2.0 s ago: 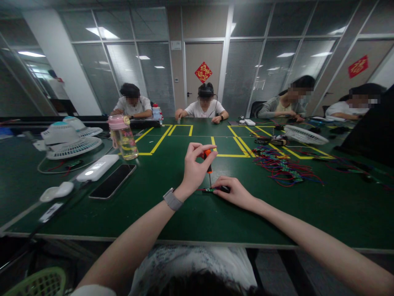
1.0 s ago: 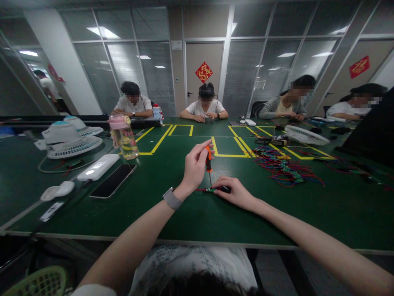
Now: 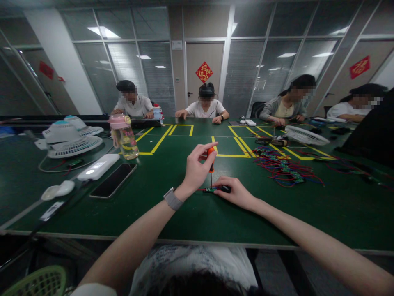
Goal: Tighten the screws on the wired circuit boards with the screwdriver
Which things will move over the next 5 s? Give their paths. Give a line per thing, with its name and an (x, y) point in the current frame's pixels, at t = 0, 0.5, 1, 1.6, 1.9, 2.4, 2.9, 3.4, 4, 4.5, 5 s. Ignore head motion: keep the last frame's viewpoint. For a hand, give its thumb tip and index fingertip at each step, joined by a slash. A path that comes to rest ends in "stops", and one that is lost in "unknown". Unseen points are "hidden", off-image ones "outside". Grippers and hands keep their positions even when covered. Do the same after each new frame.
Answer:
orange and black screwdriver: (212, 168) (212, 168) (211, 168) (211, 168) (210, 167) (211, 168) (211, 168) (211, 168) (211, 167) (208, 167) (199, 163)
left hand: (215, 152)/(218, 144) (216, 154)/(219, 146) (215, 152)/(218, 145) (212, 149)/(216, 142) (210, 149)/(216, 142) (212, 149)/(216, 142) (217, 154)/(219, 145) (215, 153)/(217, 144) (212, 151)/(218, 141) (213, 153)/(212, 145) (218, 165)/(214, 167)

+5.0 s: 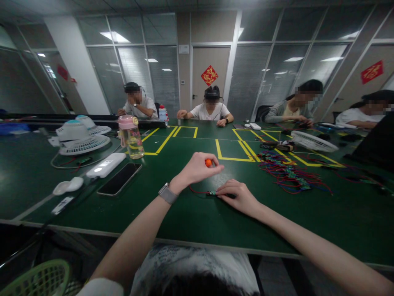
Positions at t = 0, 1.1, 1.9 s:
orange and black screwdriver: (204, 164) (200, 182) (199, 180)
small green wired circuit board: (212, 193) (217, 189) (223, 194)
left hand: (222, 168)/(218, 170) (214, 196)/(212, 188) (223, 202)/(218, 188)
right hand: (219, 195)/(216, 197) (222, 188)/(221, 191) (226, 194)/(226, 197)

